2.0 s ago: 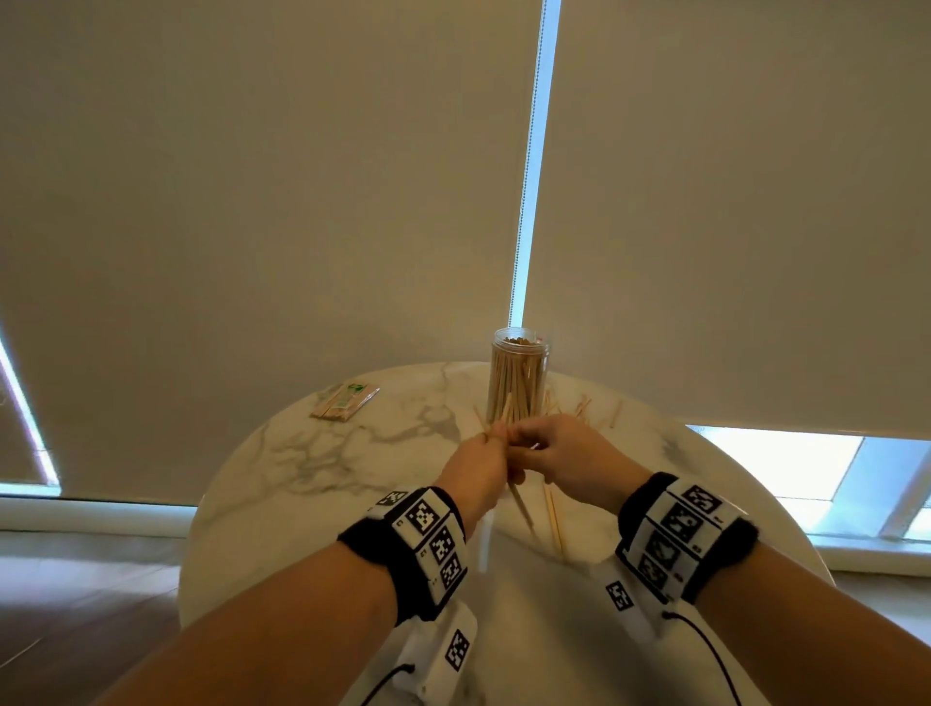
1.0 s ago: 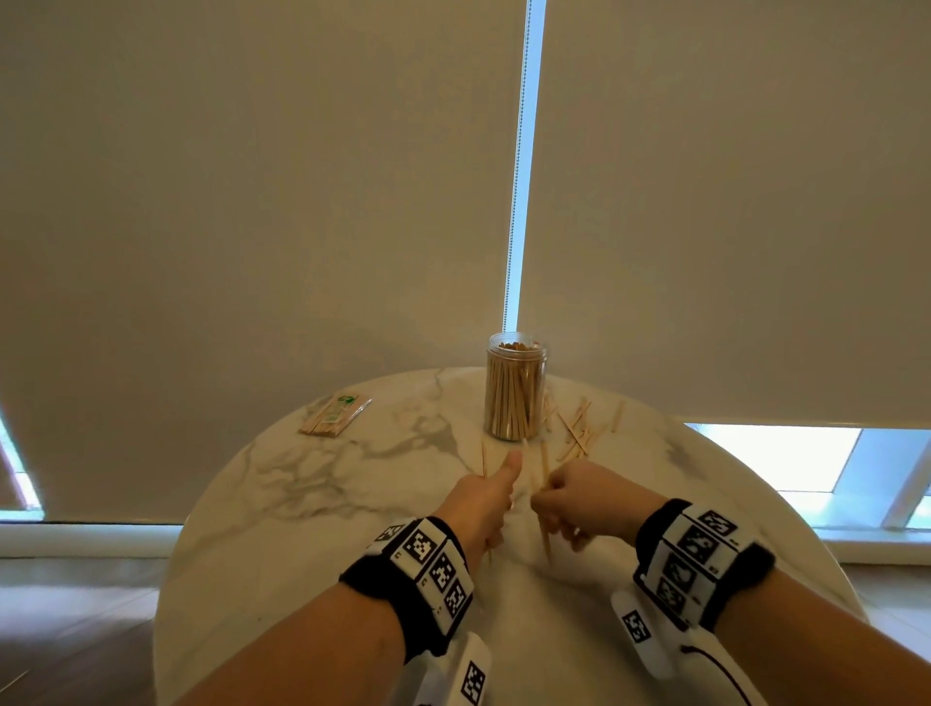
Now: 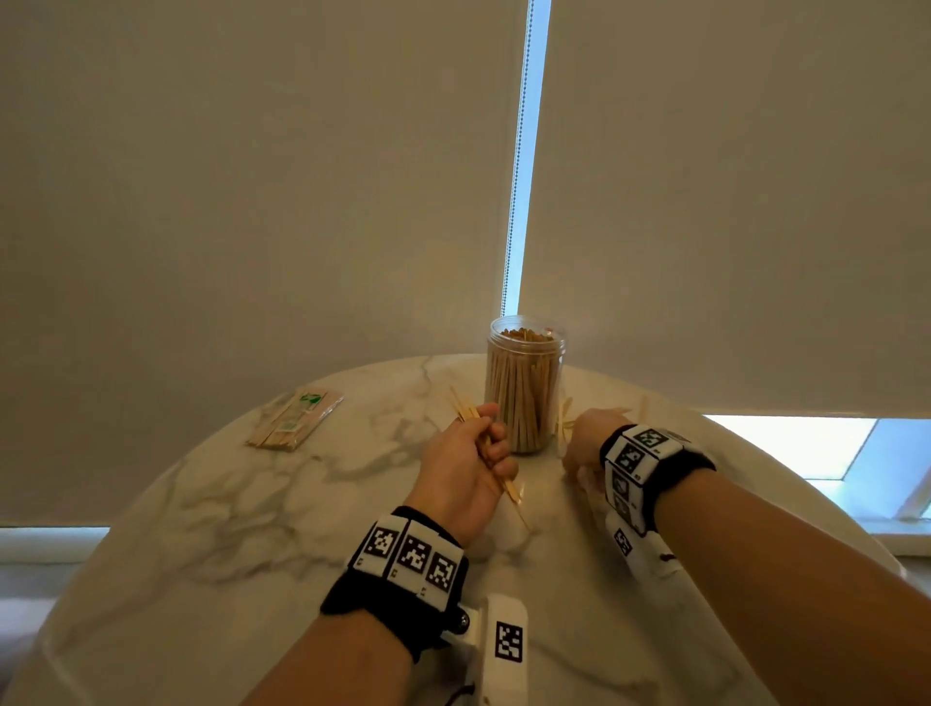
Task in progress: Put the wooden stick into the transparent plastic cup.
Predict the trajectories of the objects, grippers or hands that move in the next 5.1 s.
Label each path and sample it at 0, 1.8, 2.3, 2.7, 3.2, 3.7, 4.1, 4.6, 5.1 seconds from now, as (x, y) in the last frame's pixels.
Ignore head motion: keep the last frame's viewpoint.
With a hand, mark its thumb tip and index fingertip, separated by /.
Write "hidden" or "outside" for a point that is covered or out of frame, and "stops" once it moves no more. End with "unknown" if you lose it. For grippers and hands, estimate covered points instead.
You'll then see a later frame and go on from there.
small bunch of wooden sticks: (489, 454) (437, 437) (444, 446) (445, 447) (476, 454) (487, 455) (519, 442) (443, 424) (504, 346)
left hand: (486, 426)/(495, 411) (416, 384)/(447, 418) (425, 392)/(450, 419) (426, 394)/(451, 422) (471, 416)/(482, 428) (483, 421)/(503, 424) (508, 402)/(539, 399) (424, 384)/(444, 389) (525, 333)/(552, 344)
right hand: (569, 462)/(583, 452) (603, 423)/(606, 439) (575, 389)/(600, 408) unknown

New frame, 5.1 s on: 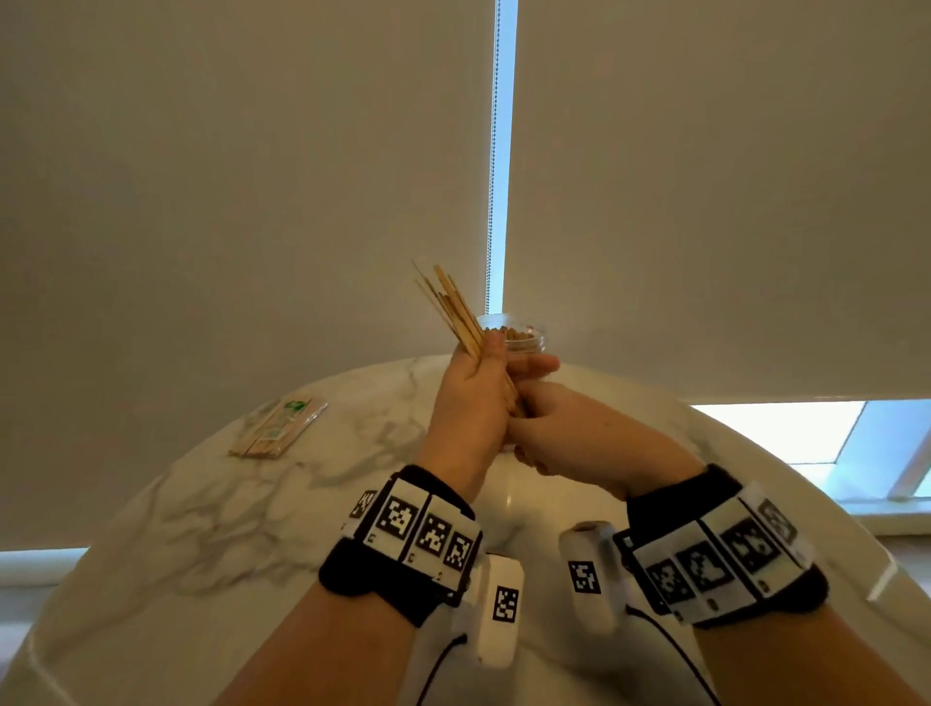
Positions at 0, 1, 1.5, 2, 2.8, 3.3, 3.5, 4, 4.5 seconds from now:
small bunch of wooden sticks: (474, 342) (498, 388) (505, 394) (514, 418) (524, 400) (542, 382) (584, 317) (527, 330) (519, 353)
left hand: (494, 329)/(523, 339) (456, 320)/(498, 330) (440, 295)/(456, 309) (524, 371)/(519, 403) (517, 358)/(517, 411) (479, 346)/(493, 358) (502, 360)/(445, 331) (539, 374)/(477, 311) (534, 373)/(474, 314)
right hand: (492, 429)/(490, 439) (486, 427)/(512, 443) (502, 408)/(527, 431) (508, 432)/(517, 415) (534, 351)/(574, 408) (585, 344)/(605, 399) (599, 282)/(618, 312) (505, 308)/(530, 294) (511, 329)/(521, 330)

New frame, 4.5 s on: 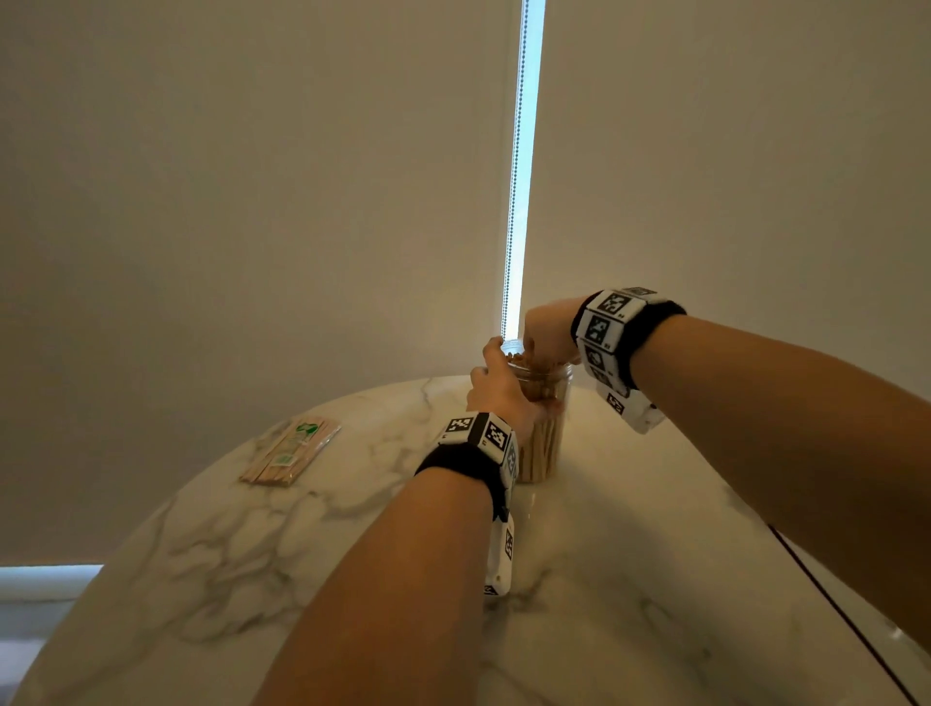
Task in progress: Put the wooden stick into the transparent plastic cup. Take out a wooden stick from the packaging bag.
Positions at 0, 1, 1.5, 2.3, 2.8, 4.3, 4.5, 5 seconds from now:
clear plastic bag with green label: (291, 451) (291, 451) (306, 440) (449, 497) (474, 375) (461, 377) (473, 388) (443, 376)
thick bundle of wooden sticks: (288, 454) (288, 454) (306, 442) (449, 497) (474, 375) (461, 377) (473, 388) (446, 379)
left hand: (562, 404)/(498, 339) (563, 407)/(475, 349) (336, 468)/(291, 452) (415, 426)/(427, 403) (500, 335)/(497, 338) (492, 336)/(478, 342) (492, 340)/(485, 349) (463, 335)/(461, 339)
right hand: (537, 356)/(547, 357) (522, 349)/(527, 355) (484, 378)/(498, 401) (490, 460)/(473, 460) (531, 375)/(522, 381) (517, 379)/(507, 358) (520, 376)/(524, 382) (490, 409)/(498, 359)

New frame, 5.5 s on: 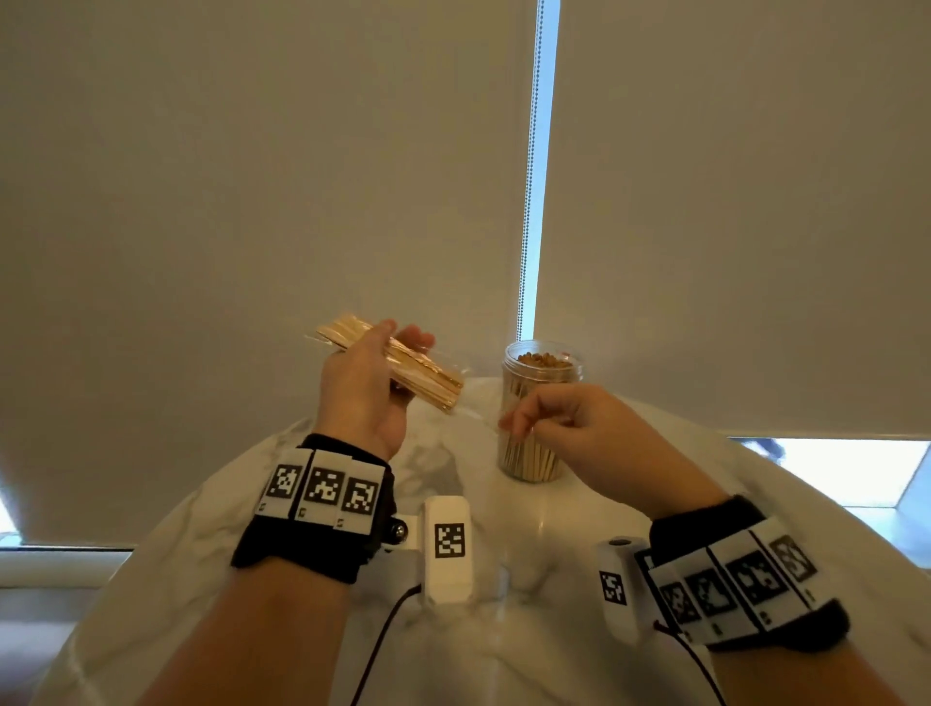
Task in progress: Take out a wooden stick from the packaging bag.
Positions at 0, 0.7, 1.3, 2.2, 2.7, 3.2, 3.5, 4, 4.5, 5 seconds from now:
clear plastic bag with green label: (390, 362) (461, 334) (466, 329) (441, 336) (476, 453) (538, 519) stops
thick bundle of wooden sticks: (393, 364) (492, 418) (502, 408) (525, 413) (591, 396) (573, 402) (554, 416) (564, 417) (542, 411) (576, 396)
left hand: (393, 323)/(396, 322) (453, 282)/(462, 280) (452, 294)/(477, 272) (424, 315)/(429, 297) (461, 433)/(455, 414) (480, 370)/(456, 398) (528, 340)/(556, 386) (576, 357)/(561, 403) (531, 358)/(530, 404) (544, 373)/(558, 397)
right hand: (539, 426)/(518, 440) (505, 461)/(483, 470) (515, 444)/(503, 459) (540, 421)/(546, 462) (612, 415)/(604, 444) (607, 403)/(606, 445) (593, 388)/(595, 443) (588, 371)/(595, 427) (563, 346)/(568, 406) (617, 310)/(603, 345)

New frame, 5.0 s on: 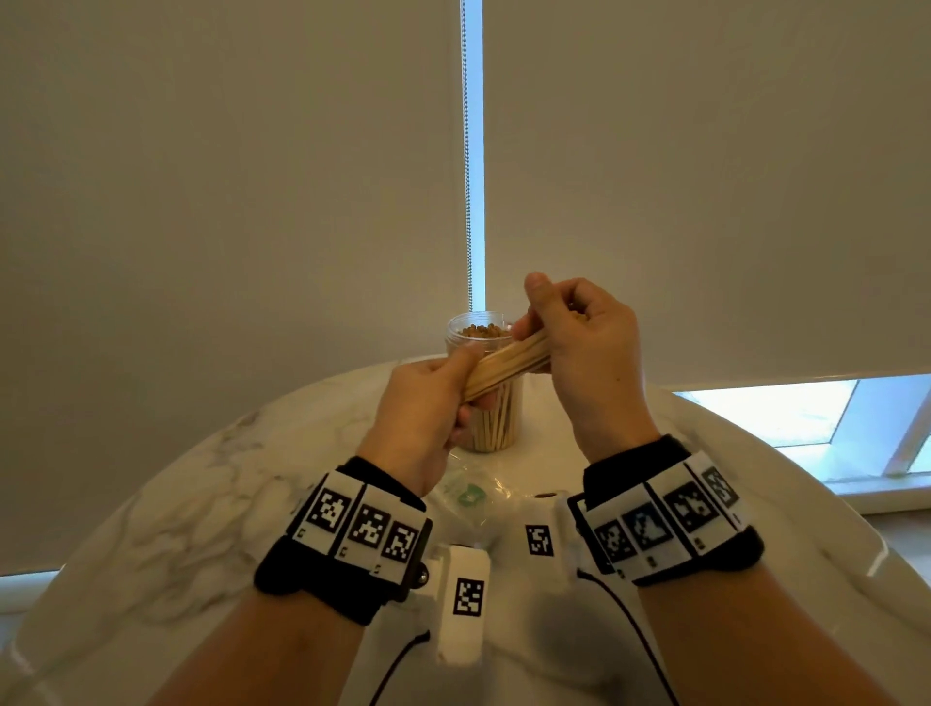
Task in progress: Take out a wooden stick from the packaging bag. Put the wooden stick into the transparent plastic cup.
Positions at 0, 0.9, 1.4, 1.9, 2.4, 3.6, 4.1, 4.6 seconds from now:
thick bundle of wooden sticks: (508, 362) (524, 357) (529, 246) (497, 303) (497, 298) (487, 346) (482, 355) (489, 365)
left hand: (476, 342)/(494, 366) (494, 346)/(517, 372) (521, 336)/(420, 288) (526, 359)/(460, 311) (516, 362)/(455, 315) stops
right hand: (537, 273)/(529, 309) (531, 295)/(531, 331) (539, 193)/(542, 209) (476, 257)/(484, 272) (474, 284)/(484, 287) (471, 327)/(472, 320) (433, 323)/(437, 315) (480, 333)/(468, 334)

